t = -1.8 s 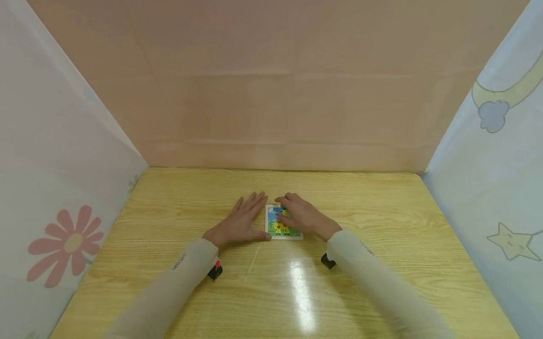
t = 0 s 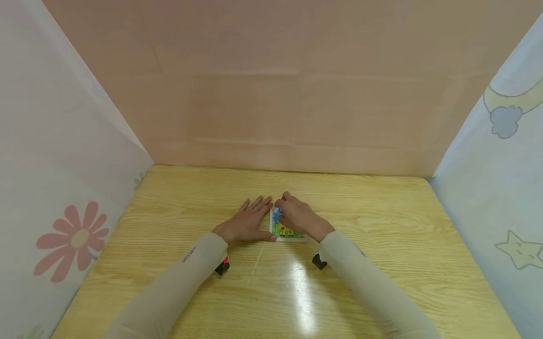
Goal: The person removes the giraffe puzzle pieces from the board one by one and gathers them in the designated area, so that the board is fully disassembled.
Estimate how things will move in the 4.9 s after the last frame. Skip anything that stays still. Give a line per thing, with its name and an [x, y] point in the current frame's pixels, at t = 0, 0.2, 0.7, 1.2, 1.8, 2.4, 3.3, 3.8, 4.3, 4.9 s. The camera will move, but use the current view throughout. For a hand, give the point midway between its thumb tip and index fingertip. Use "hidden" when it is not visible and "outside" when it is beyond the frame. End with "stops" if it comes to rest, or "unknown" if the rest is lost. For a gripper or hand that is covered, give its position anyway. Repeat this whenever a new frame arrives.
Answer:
blue sky puzzle piece with white cloud: [278, 213] [278, 212] [282, 211] [305, 208] [314, 206] stops
right hand: [280, 216] [279, 215] [285, 209] [311, 205] [319, 205] [319, 206] [292, 215] stops

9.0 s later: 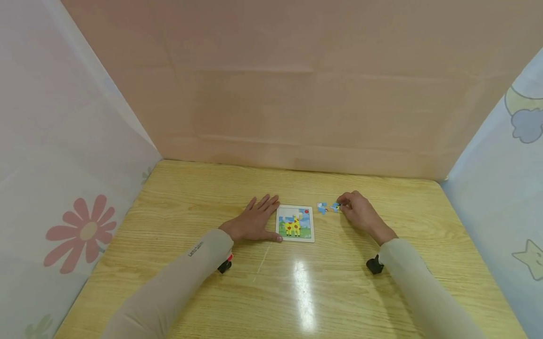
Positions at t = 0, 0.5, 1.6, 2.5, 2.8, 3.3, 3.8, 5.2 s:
blue puzzle piece with red sun: [305, 213] [305, 213] [304, 213] [304, 213] [304, 213] [305, 213] [319, 213] [356, 211]
right hand: [345, 207] [341, 202] [311, 218] [310, 215] [309, 212] [310, 212] [325, 211] [363, 209]

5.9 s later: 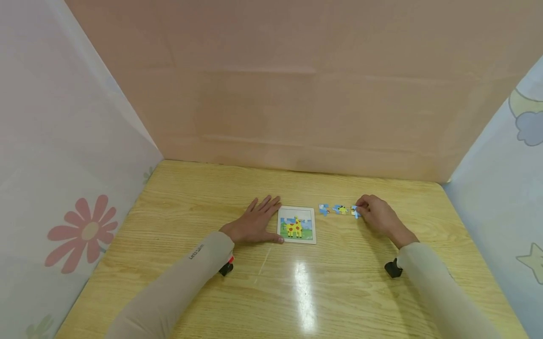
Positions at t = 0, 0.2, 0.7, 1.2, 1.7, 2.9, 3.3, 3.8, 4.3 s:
right hand: [363, 210] [363, 211] [361, 209] [327, 214] [298, 221] [289, 225] stops

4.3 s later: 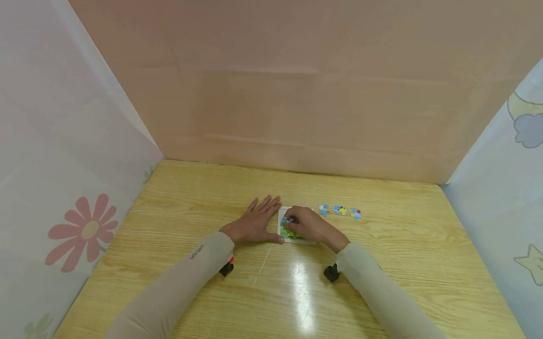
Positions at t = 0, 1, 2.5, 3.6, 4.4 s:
blue and green puzzle piece with giraffe tail: [288, 222] [310, 219] [325, 222] [324, 223] hidden
right hand: [288, 227] [313, 223] [331, 225] [331, 225] [313, 225]

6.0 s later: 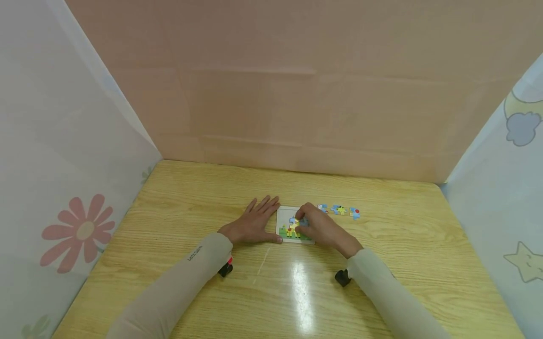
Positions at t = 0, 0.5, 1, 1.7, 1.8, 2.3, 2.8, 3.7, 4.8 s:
yellow giraffe body puzzle piece: [294, 224] [295, 224] [295, 224] [295, 224] [295, 223] [298, 223] [307, 221] [340, 224] [341, 224]
right hand: [300, 226] [298, 225] [298, 224] [299, 225] [299, 225] [304, 220] [315, 215] [348, 219] [347, 217]

